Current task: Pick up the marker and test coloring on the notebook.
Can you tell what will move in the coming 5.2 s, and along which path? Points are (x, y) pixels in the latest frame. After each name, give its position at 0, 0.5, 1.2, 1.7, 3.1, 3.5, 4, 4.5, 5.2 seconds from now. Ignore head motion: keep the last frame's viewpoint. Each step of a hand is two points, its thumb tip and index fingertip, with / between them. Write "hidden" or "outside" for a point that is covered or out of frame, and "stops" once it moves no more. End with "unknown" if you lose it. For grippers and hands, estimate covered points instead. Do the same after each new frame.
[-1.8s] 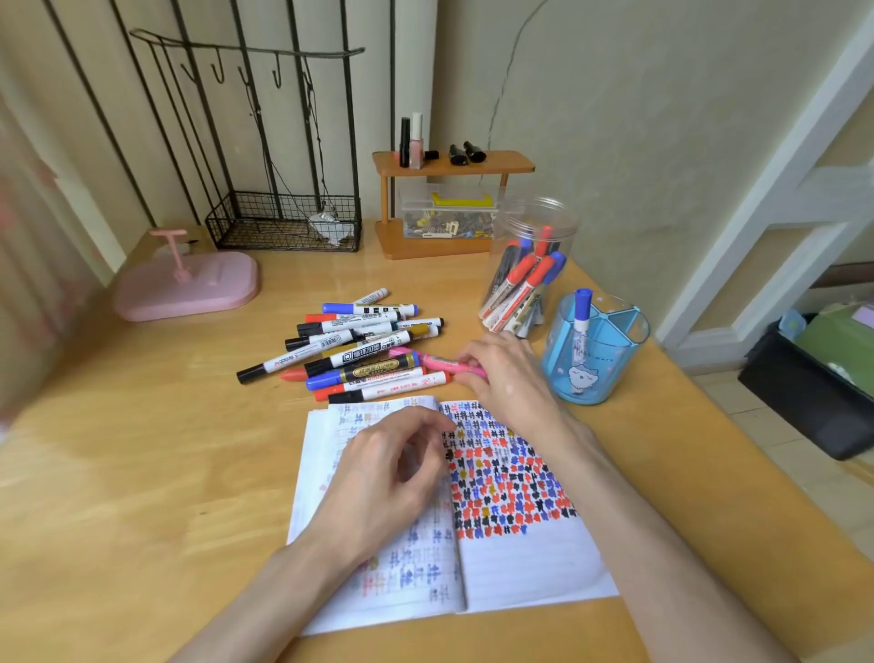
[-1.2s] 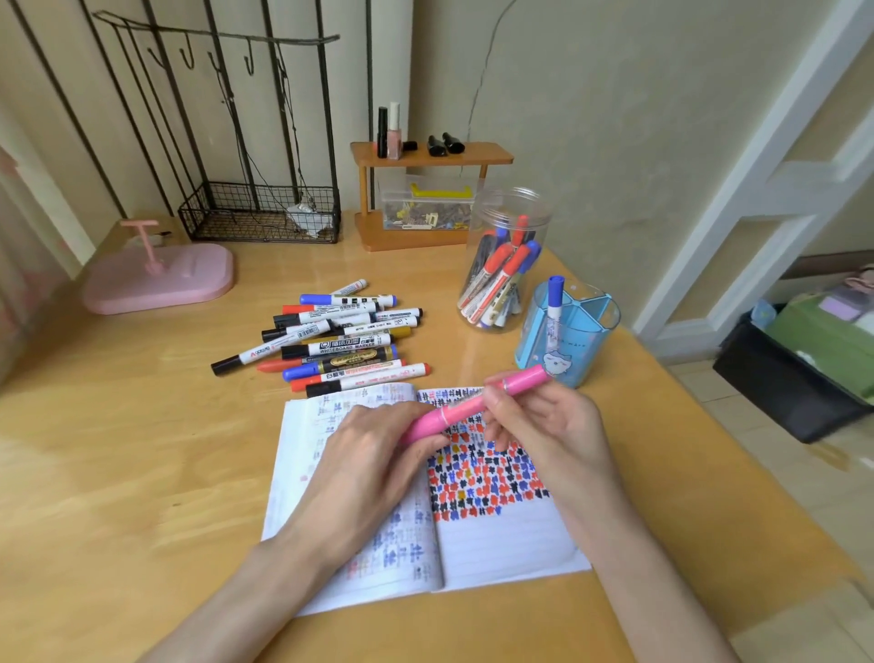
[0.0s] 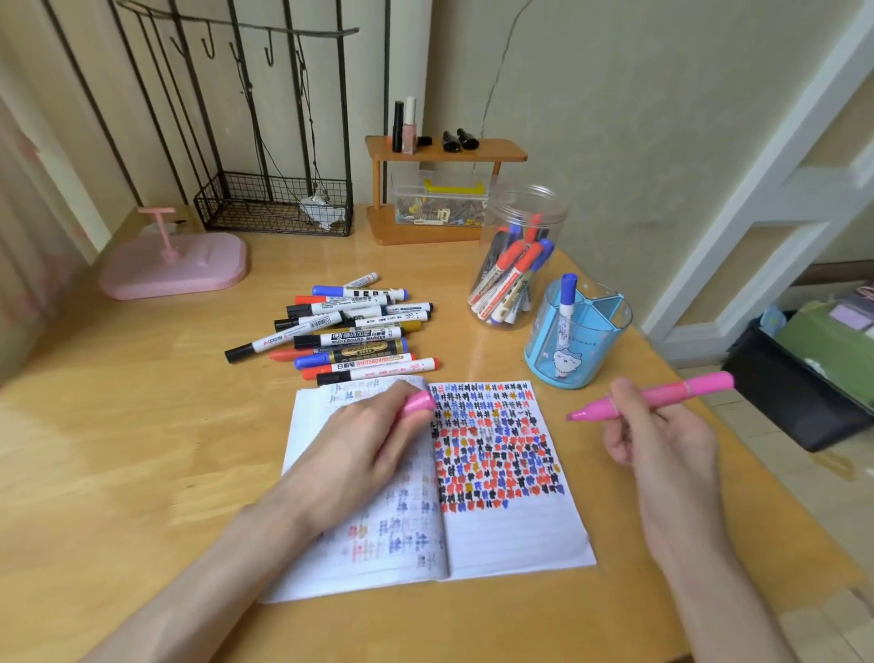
pink marker: (653, 396) (595, 468) (584, 467) (588, 467) (603, 486) (555, 455) (545, 460) (534, 441) (540, 460)
pink marker cap: (418, 405) (447, 441) (447, 445) (447, 446) (456, 450) (468, 457) (468, 450) (466, 443) (483, 478)
left hand: (427, 411)/(416, 426) (466, 448)/(461, 442) (466, 448)/(460, 449) (465, 448)/(459, 447) (468, 470)/(475, 428) (477, 475)/(473, 448) (465, 451)/(476, 432) (468, 457)/(474, 432) (491, 484)/(486, 473)
right hand: (624, 379)/(603, 415) (545, 455)/(553, 472) (537, 473)/(538, 481) (539, 472)/(540, 483) (538, 492)/(548, 483) (511, 457)/(513, 447) (491, 467)/(499, 445) (565, 437)/(546, 433) (576, 436)/(558, 450)

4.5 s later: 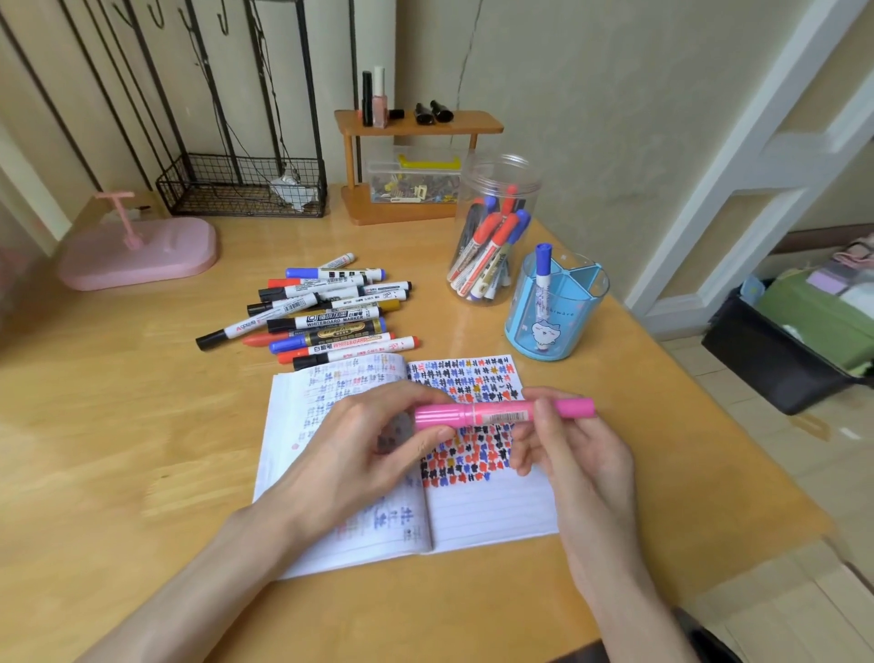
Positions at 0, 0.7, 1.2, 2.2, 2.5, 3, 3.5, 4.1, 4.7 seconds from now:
pink marker: (511, 411) (517, 430) (747, 508) outside hidden hidden hidden hidden hidden
pink marker cap: (441, 416) (456, 448) (661, 520) hidden hidden hidden hidden hidden hidden
white marker with red print and black cap: (362, 350) (362, 350) (362, 350) (362, 350) (362, 350) (362, 350) (370, 339) (442, 369) (497, 391)
black marker cap: (310, 361) (310, 361) (310, 361) (310, 361) (310, 361) (310, 361) (320, 358) (380, 398) (425, 420)
left hand: (447, 431)/(452, 406) (471, 456)/(466, 446) (555, 509)/(557, 484) (624, 518)/(648, 502) (475, 435)/(496, 424) (396, 413)/(407, 405) (387, 399)/(400, 388) (401, 400)/(399, 386) (433, 422)/(430, 440)
right hand: (542, 406)/(524, 403) (553, 404)/(537, 420) (801, 473)/(746, 480) (806, 514)/(812, 508) (581, 428)/(588, 419) (405, 349)/(406, 325) (404, 329)/(412, 317) (486, 344)/(480, 350) (457, 392)/(447, 408)

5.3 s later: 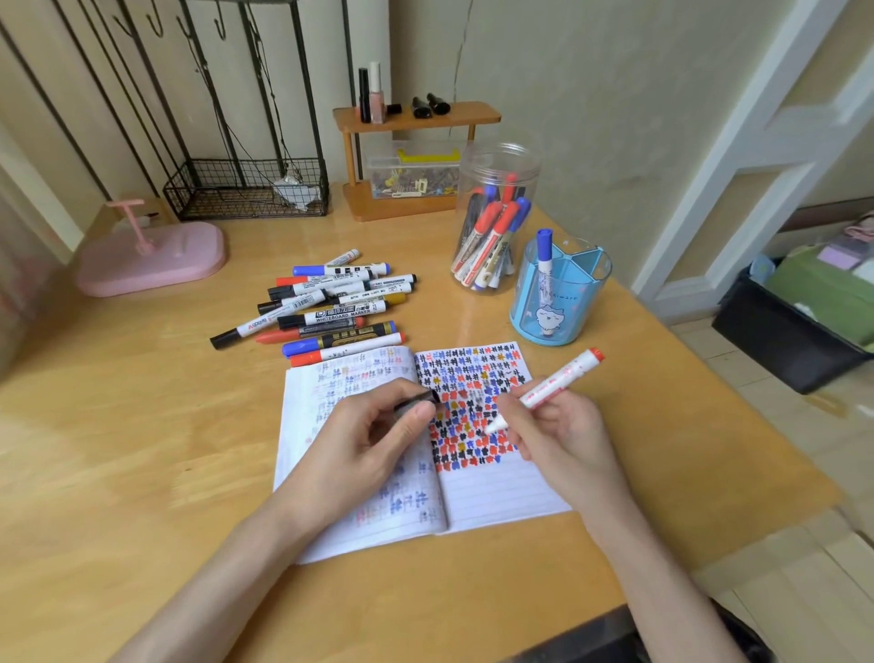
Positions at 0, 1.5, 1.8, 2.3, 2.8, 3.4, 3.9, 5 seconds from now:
white marker with red print and black cap: (546, 390) (573, 411) (558, 389) (515, 398) (504, 401) (495, 397) (499, 393) outside
black marker cap: (418, 402) (434, 417) (437, 415) (431, 413) (423, 411) (420, 412) (421, 408) (869, 556)
left hand: (431, 403)/(439, 413) (437, 428)/(438, 410) (441, 430)/(440, 411) (435, 420)/(436, 403) (425, 415)/(432, 404) (422, 413)/(436, 403) (426, 414)/(430, 411) (691, 493)/(715, 494)
right hand: (502, 401)/(504, 411) (522, 426)/(528, 436) (507, 401)/(511, 400) (487, 401)/(473, 402) (472, 403)/(456, 404) (462, 398)/(447, 398) (478, 390)/(470, 374) outside

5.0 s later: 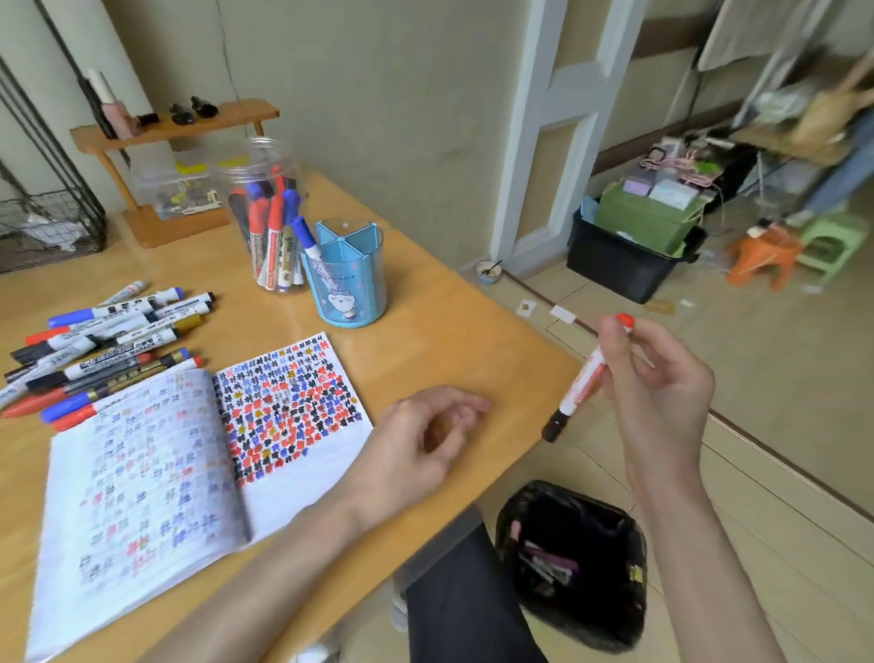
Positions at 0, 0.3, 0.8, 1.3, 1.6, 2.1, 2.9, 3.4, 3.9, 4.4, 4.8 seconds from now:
white marker with red print and black cap: (587, 377) (614, 428) (558, 567) hidden hidden hidden hidden hidden hidden hidden hidden
black marker cap: (554, 427) (585, 466) hidden hidden hidden hidden hidden hidden hidden hidden hidden
slim white marker with red cap: (134, 391) (134, 391) (134, 391) (134, 391) (134, 391) (134, 391) (170, 366) (249, 356) (254, 357) (242, 355) (242, 356)
red marker cap: (74, 417) (74, 417) (74, 417) (74, 417) (74, 417) (74, 417) (110, 394) (198, 408) (205, 407) (193, 403) (192, 406)
left hand: (470, 420)/(489, 415) (476, 422)/(492, 417) (467, 416)/(484, 407) (310, 404)/(328, 393) (185, 403)/(207, 389) (141, 391)/(146, 371) (137, 392)/(122, 362) (198, 408)/(214, 422) (195, 408)/(217, 439) (193, 405)/(211, 407) (196, 408)/(213, 425)
right hand: (606, 320)/(595, 327) (614, 389)/(619, 391) (620, 393)/(626, 383) (381, 384)/(391, 358) (225, 413)/(228, 388) (183, 352)/(176, 347) (228, 338)/(224, 334) (215, 373)/(216, 389) (217, 379)/(220, 390) (220, 369)/(219, 395) (213, 374)/(213, 397)

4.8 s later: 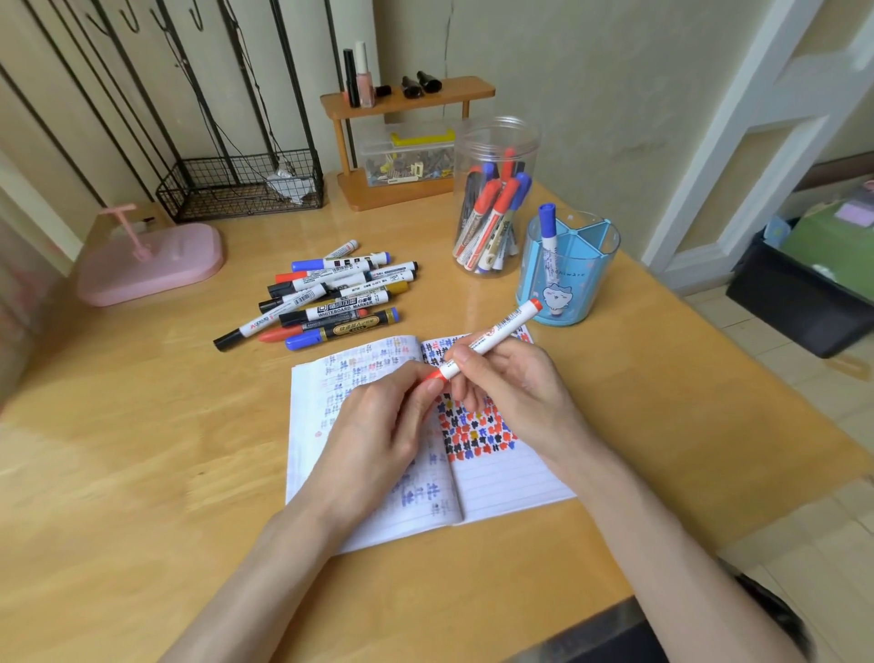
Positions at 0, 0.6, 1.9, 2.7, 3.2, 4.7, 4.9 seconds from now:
red marker cap: (433, 377) (441, 384) (447, 382) (441, 379) (449, 379) stops
left hand: (438, 380)/(445, 400) (457, 392)/(446, 376) (449, 383)/(441, 409) (454, 383)/(441, 371) (453, 379)/(444, 405) (462, 383)/(440, 417) (459, 385)/(439, 432)
right hand: (456, 351)/(450, 373) (466, 343)/(460, 369) (472, 338)/(470, 373) (468, 338)/(462, 360) (464, 345)/(465, 367) (468, 341)/(472, 370) (471, 342)/(469, 368)

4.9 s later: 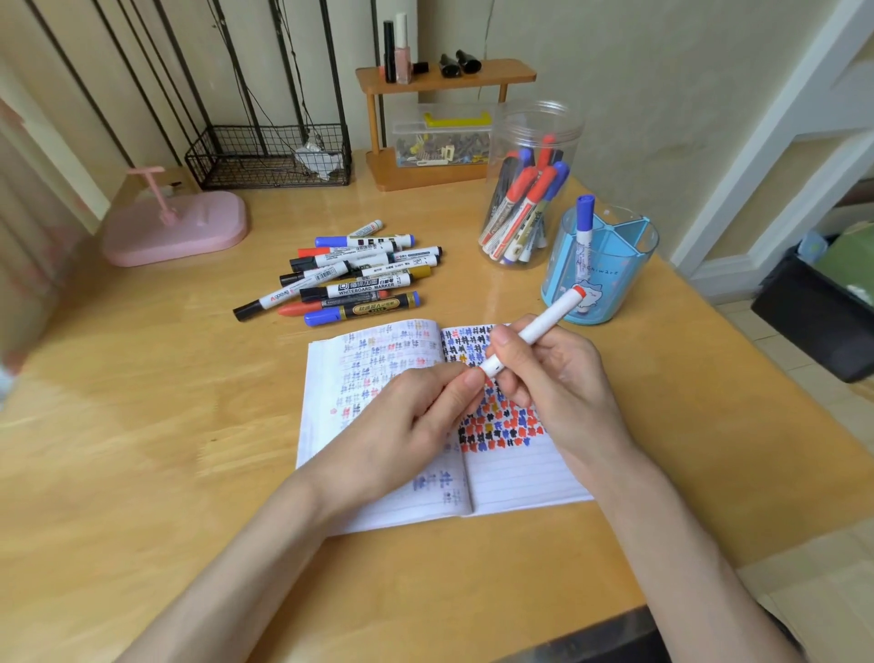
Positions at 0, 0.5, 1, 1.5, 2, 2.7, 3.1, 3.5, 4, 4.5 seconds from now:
slim white marker with red cap: (533, 331) (529, 329) (528, 332) (559, 324) (602, 404) (603, 398) (603, 399) (600, 399) (631, 390) (589, 379)
red marker cap: (474, 373) (474, 373) (478, 375) (464, 362) (464, 375) (466, 384) (465, 385) (465, 386) (476, 392) (480, 392)
left hand: (481, 375)/(455, 421) (472, 367)/(470, 408) (476, 375)/(459, 410) (464, 366)/(465, 399) (468, 379)/(462, 397) (474, 386)/(465, 394) (475, 385)/(462, 396) (476, 390)/(465, 394) (483, 395)/(483, 383) (488, 397)/(487, 384)
right hand: (497, 331)/(492, 359) (492, 329)/(496, 362) (490, 331)/(494, 367) (528, 319)/(529, 351) (556, 398)/(560, 409) (559, 400)/(562, 420) (560, 399)/(565, 420) (558, 400)/(561, 420) (586, 383)/(578, 400) (557, 376)/(549, 379)

